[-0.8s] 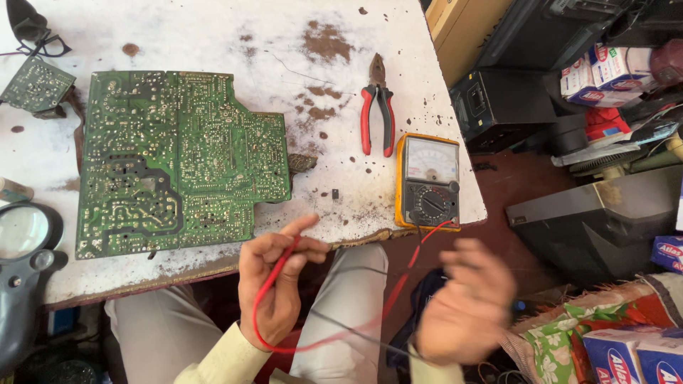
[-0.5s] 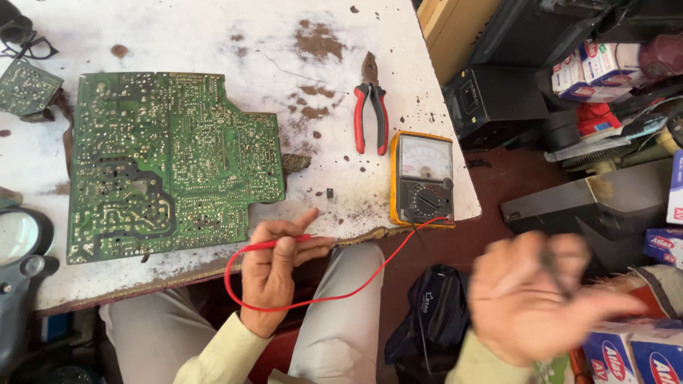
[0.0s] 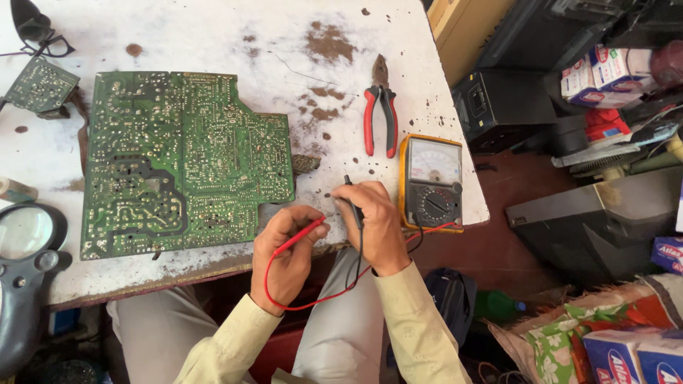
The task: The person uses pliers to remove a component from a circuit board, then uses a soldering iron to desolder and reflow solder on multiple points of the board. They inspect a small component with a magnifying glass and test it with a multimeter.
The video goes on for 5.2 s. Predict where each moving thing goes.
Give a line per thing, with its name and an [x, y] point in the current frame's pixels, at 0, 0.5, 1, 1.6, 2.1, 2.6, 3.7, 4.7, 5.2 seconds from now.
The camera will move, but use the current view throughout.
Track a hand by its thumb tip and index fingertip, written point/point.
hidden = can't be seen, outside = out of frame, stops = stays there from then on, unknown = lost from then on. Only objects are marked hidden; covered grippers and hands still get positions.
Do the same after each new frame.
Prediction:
red multimeter probe with lead: [302, 234] [323, 208] [325, 204] [324, 203] stops
black multimeter probe with lead: [354, 205] [384, 213] [382, 224] [379, 223] [368, 231] [365, 230] stops
left hand: [322, 226]/[318, 216] [330, 209]/[335, 201] [331, 205]/[337, 197] [329, 204]/[336, 199] [329, 205]/[337, 199] [326, 206]/[335, 199] [325, 205]/[327, 201] stops
right hand: [340, 202]/[339, 191] [392, 216]/[388, 201] [377, 221]/[375, 215] [373, 220]/[372, 214] [355, 222]/[362, 223] [354, 220]/[359, 221] stops

